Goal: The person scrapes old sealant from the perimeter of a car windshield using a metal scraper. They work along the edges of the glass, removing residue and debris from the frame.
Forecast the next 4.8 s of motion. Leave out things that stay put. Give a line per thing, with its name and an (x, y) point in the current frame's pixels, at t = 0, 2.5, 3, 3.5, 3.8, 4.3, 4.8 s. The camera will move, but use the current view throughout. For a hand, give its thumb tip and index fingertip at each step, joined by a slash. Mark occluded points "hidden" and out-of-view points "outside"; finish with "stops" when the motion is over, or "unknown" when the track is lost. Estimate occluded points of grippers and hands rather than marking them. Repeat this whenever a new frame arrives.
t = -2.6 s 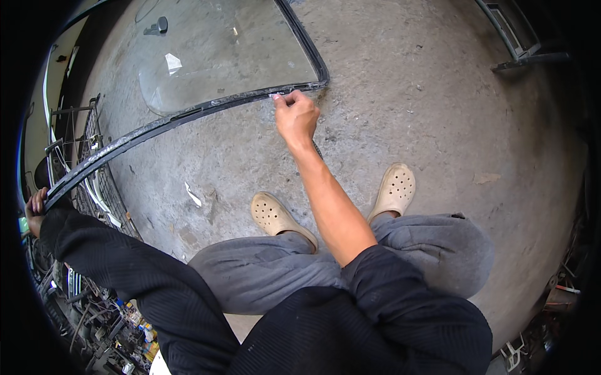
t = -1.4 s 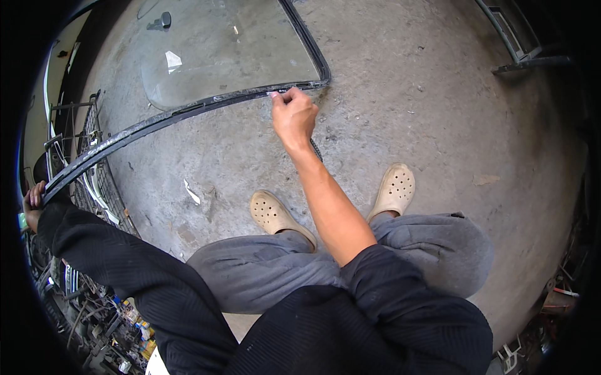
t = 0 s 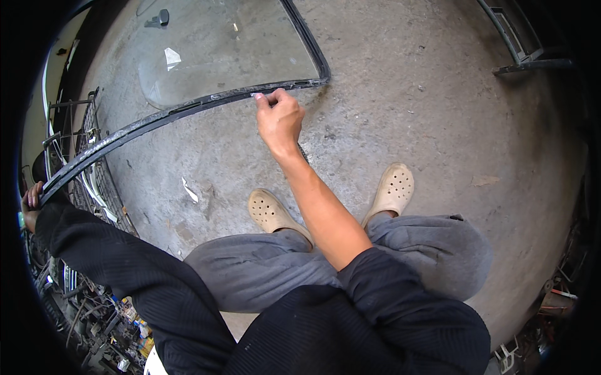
black-edged car windshield: (181, 47) hidden hidden (181, 46) (184, 51) (190, 59) (197, 56)
metal scraper knife: (283, 127) (319, 163) (317, 146) (330, 127) (326, 129) (330, 115) (327, 112)
right hand: (261, 95)/(269, 105) (339, 113)/(324, 137) (347, 110)/(331, 122) (334, 96)/(327, 111) (328, 101)/(320, 108) (331, 84)/(326, 105) (327, 84)/(324, 105)

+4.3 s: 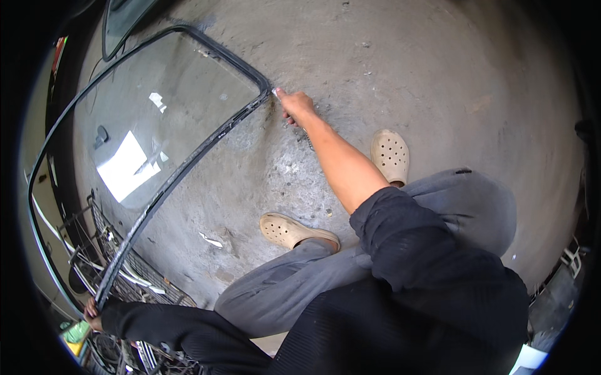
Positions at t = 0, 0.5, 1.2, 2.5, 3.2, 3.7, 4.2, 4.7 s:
right hand: (278, 88)/(285, 109) (275, 90)/(284, 110) (271, 99)/(280, 110) stops

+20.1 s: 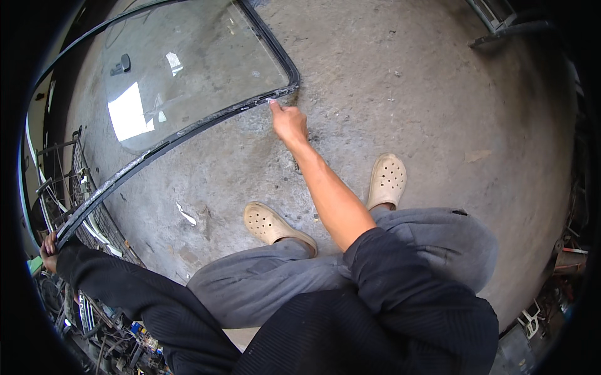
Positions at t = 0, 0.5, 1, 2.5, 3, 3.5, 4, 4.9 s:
metal scraper knife: (285, 133) (293, 128) (293, 130) (304, 117) (303, 111) (305, 111) (306, 107) (310, 106)
right hand: (270, 102)/(274, 116) (277, 98)/(281, 113) (279, 98)/(282, 113) (300, 87)/(295, 98) (296, 86)/(295, 97) (295, 86)/(294, 94) (296, 83)/(298, 88) (299, 84)/(300, 90)

